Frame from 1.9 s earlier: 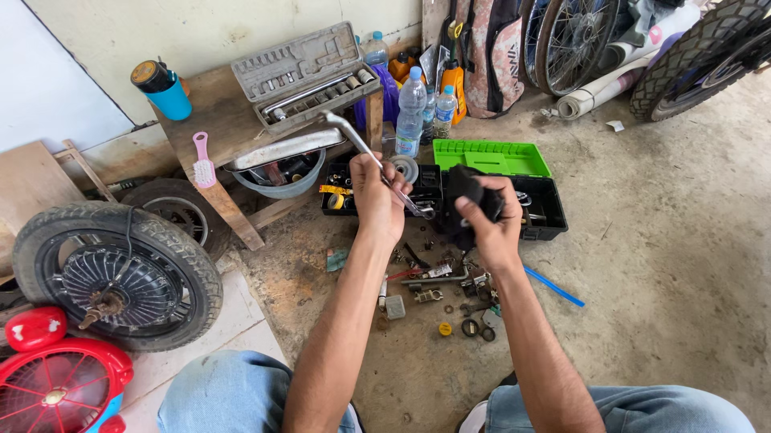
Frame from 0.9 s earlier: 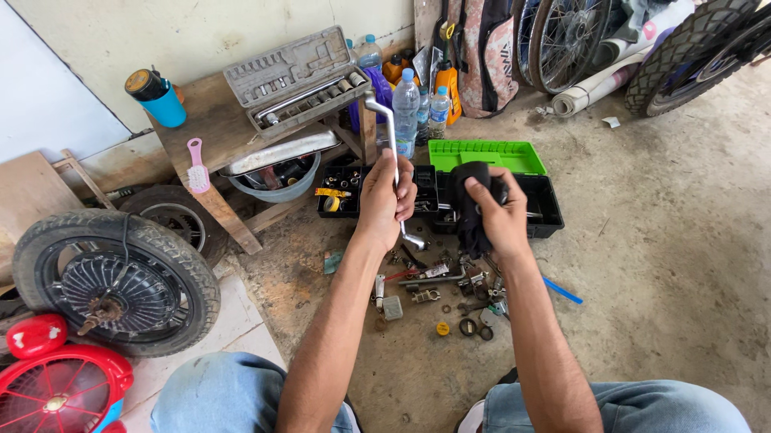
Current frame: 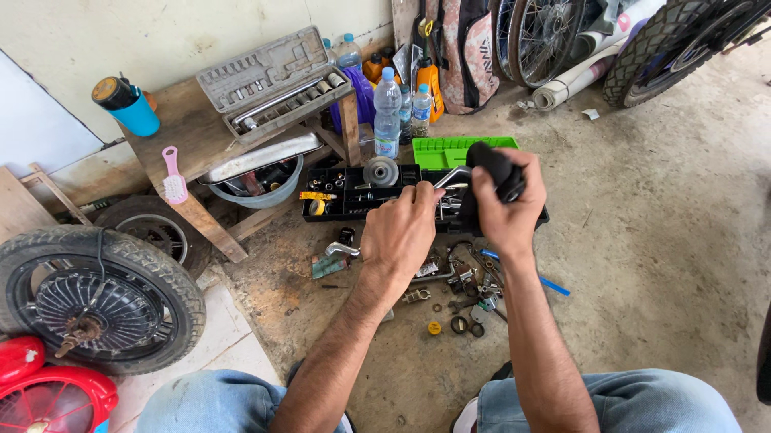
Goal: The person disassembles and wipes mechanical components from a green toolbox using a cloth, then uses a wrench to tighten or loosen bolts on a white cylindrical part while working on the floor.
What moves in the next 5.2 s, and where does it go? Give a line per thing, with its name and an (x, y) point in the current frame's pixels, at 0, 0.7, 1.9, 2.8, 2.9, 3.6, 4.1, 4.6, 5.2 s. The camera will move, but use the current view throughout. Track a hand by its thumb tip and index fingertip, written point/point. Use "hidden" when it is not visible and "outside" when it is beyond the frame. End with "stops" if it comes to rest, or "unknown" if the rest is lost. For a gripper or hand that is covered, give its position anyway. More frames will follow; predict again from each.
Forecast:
chrome offset ring wrench: (407, 210) (418, 201) (431, 200) (446, 210) (444, 209) (441, 207) (386, 175) (372, 175) (403, 181)
black cloth: (494, 174) (525, 180) (470, 196) (487, 179) (482, 181) (499, 161) (447, 210) (416, 218) (453, 199)
left hand: (441, 192)/(421, 200) (444, 188)/(436, 191) (438, 200)/(432, 197) (446, 207)/(455, 200) (444, 207)/(453, 202) (441, 206)/(449, 206) (386, 162)/(391, 160) (367, 162)/(370, 160) (402, 192)/(394, 166)
right hand: (480, 170)/(496, 160) (544, 152)/(526, 153) (457, 181)/(466, 168) (479, 171)/(491, 159) (473, 172)/(486, 162) (491, 151)/(502, 145) (434, 194)/(443, 181) (401, 237)/(409, 198) (449, 220)/(454, 181)

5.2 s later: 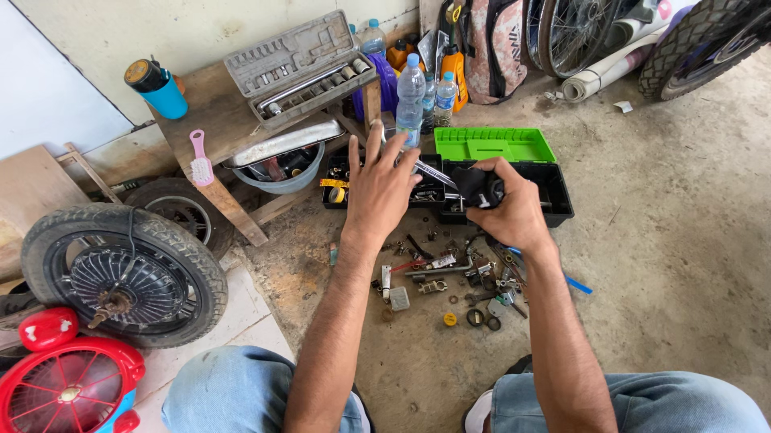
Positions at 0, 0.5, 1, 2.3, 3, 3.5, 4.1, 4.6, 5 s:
chrome offset ring wrench: (424, 167) (437, 184) (481, 153) (469, 152) (473, 151) (487, 187) (491, 185) (491, 174) (480, 159)
black cloth: (475, 188) (548, 156) (483, 180) (496, 194) (529, 175) (551, 152) (559, 158) (544, 164) (495, 185)
left hand: (422, 178)/(415, 152) (419, 192)/(415, 194) (448, 187)/(445, 188) (453, 200)/(447, 186) (459, 197)/(457, 183) (474, 198)/(467, 192) (461, 203)/(459, 196) (465, 199)/(464, 203) (452, 192)/(445, 196)
right hand: (469, 210)/(477, 169) (521, 167)/(553, 141) (464, 169)/(476, 153) (481, 177)/(484, 169) (516, 162)/(531, 146) (532, 149)/(557, 131) (549, 147)/(574, 134) (526, 155)/(547, 142) (477, 173)/(491, 162)

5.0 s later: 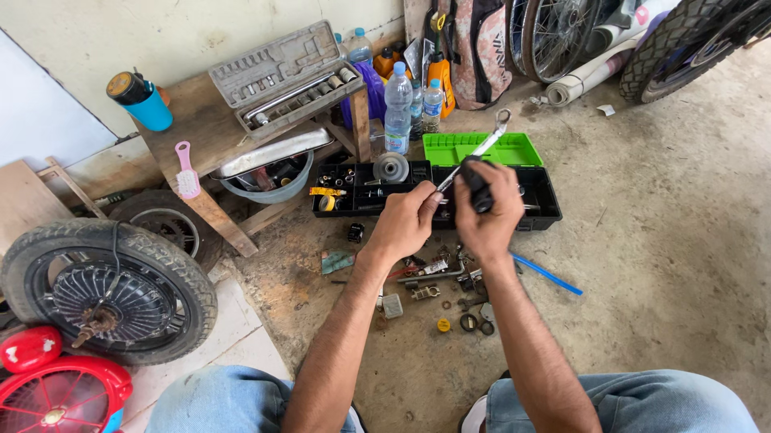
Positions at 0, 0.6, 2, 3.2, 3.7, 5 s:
chrome offset ring wrench: (465, 162) (444, 180) (401, 213) (485, 176) (487, 197) hidden
black cloth: (476, 186) (448, 202) (451, 299) (455, 305) stops
left hand: (439, 195)/(433, 199) (424, 206)/(424, 211) (392, 225)/(389, 235) (463, 180)/(461, 178) (465, 189)/(464, 189) (466, 194)/(464, 191)
right hand: (462, 176)/(474, 164) (437, 197)/(440, 183) (443, 267)/(462, 245) (512, 175)/(506, 170) (513, 188)/(505, 184) (492, 203)/(490, 196)

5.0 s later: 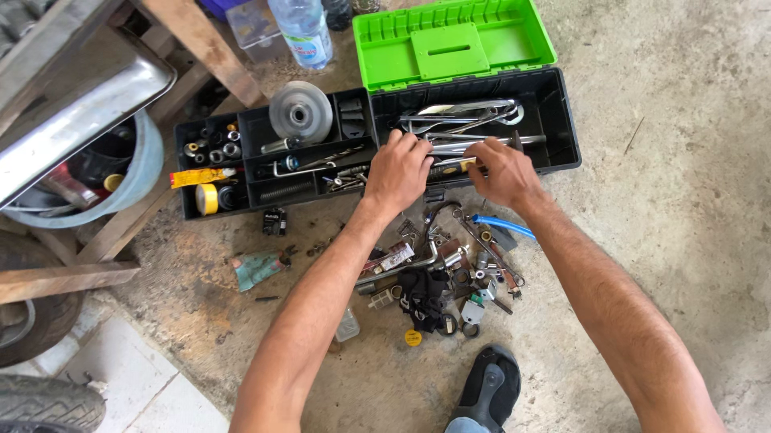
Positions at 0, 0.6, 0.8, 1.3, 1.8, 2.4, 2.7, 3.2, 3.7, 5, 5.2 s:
black cloth: (423, 297) (423, 297) (423, 297) (423, 297) (423, 297) (423, 297) (423, 297) (423, 297) (423, 297) (372, 310) (384, 378)
large L-shaped metal hex key: (400, 269) (400, 269) (400, 269) (386, 270) (419, 260) (345, 340) (332, 403) outside (268, 367) (291, 340) (327, 393)
left hand: (431, 159)/(427, 151) (370, 200)/(368, 196) (353, 214)/(350, 212) (341, 240)/(338, 234) (341, 258)/(338, 245) (367, 317)/(355, 296) (353, 367)/(346, 352) outside/(317, 414) (283, 346)/(297, 341) (326, 308)/(311, 299) (389, 368)/(346, 333)
right hand: (473, 164)/(469, 154) (427, 242)/(421, 238) (433, 268)/(425, 262) (432, 266)/(426, 254) (438, 243)/(439, 231) (359, 310)/(387, 280) (384, 319)/(370, 330) (391, 412)/(355, 367) (363, 265)/(361, 240) (410, 292)/(404, 252) (417, 328)/(404, 280)

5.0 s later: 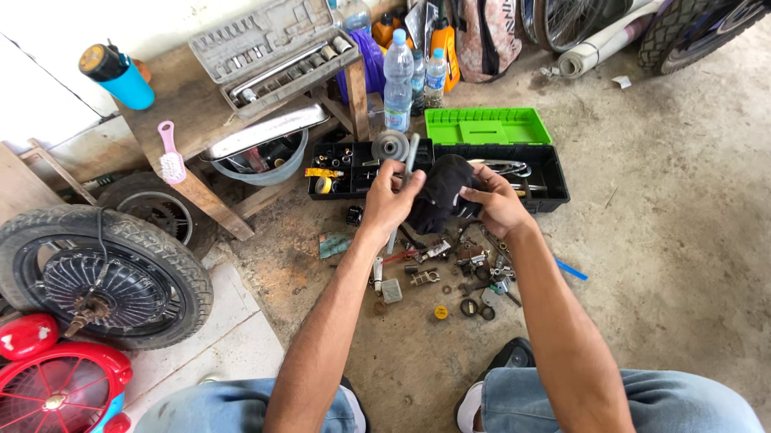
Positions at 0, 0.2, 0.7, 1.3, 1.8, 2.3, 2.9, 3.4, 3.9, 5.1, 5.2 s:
black cloth: (441, 192) (457, 185) (485, 185) (444, 181) (470, 181) (488, 179) (461, 176) (422, 189) (430, 187) (483, 180) (481, 181)
large L-shaped metal hex key: (404, 183) (429, 185) (445, 179) (401, 198) (407, 211) (416, 209) (396, 181) (403, 176) (401, 180) (428, 176) (427, 180)
left hand: (422, 175)/(409, 180) (457, 190)/(433, 182) (451, 184)/(449, 190) (417, 190)/(409, 193) (439, 196)/(429, 202) (441, 200)/(436, 200) (419, 173)/(414, 168) (407, 174)/(412, 175) (386, 160)/(398, 172) (399, 192)/(401, 190) (407, 190)/(401, 199)
right hand: (461, 193)/(460, 170) (471, 178)/(467, 152) (494, 165)/(492, 156) (417, 204)/(427, 166) (467, 164)/(476, 152) (506, 140)/(474, 155) (472, 147)/(465, 133) (405, 202)/(417, 153) (423, 200)/(424, 158) (480, 196)/(471, 158) (476, 198)/(465, 159)

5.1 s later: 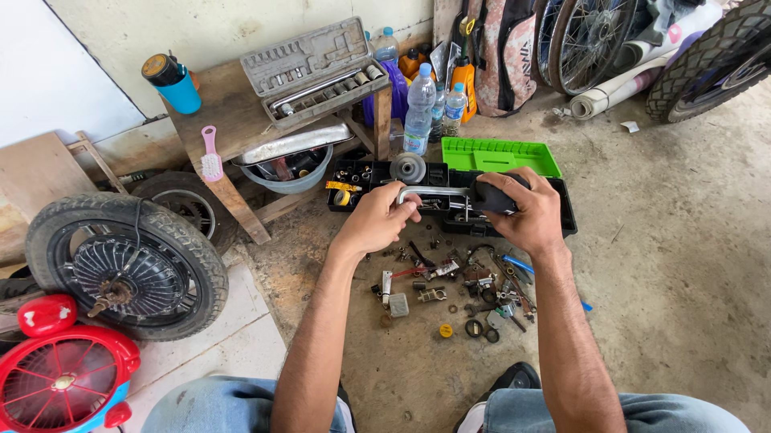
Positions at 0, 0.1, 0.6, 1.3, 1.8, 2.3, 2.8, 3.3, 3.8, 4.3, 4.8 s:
black cloth: (495, 196) (493, 197) (441, 204) (544, 178) (444, 212) (457, 214) (482, 203) (511, 190) (436, 214) (490, 205) (505, 208)
large L-shaped metal hex key: (443, 191) (442, 195) (425, 204) (431, 175) (430, 209) (439, 209) (444, 204) (428, 198) (423, 209) (445, 204) (425, 202)
left hand: (416, 203)/(417, 203) (423, 203)/(416, 211) (418, 184)/(423, 199) (375, 163)/(376, 192) (424, 185)/(434, 207) (429, 188)/(427, 218) (415, 179)/(411, 215) (365, 172)/(369, 211) (413, 182)/(414, 215) (408, 179)/(409, 213) (371, 163)/(372, 203)
right hand: (490, 213)/(485, 177) (487, 215)/(479, 178) (439, 222)/(431, 183) (522, 173)/(562, 142) (435, 216)/(435, 187) (449, 220)/(451, 203) (477, 206)/(478, 192) (490, 194)/(512, 164) (435, 228)/(432, 198) (487, 209)/(487, 193) (485, 208)/(495, 187)

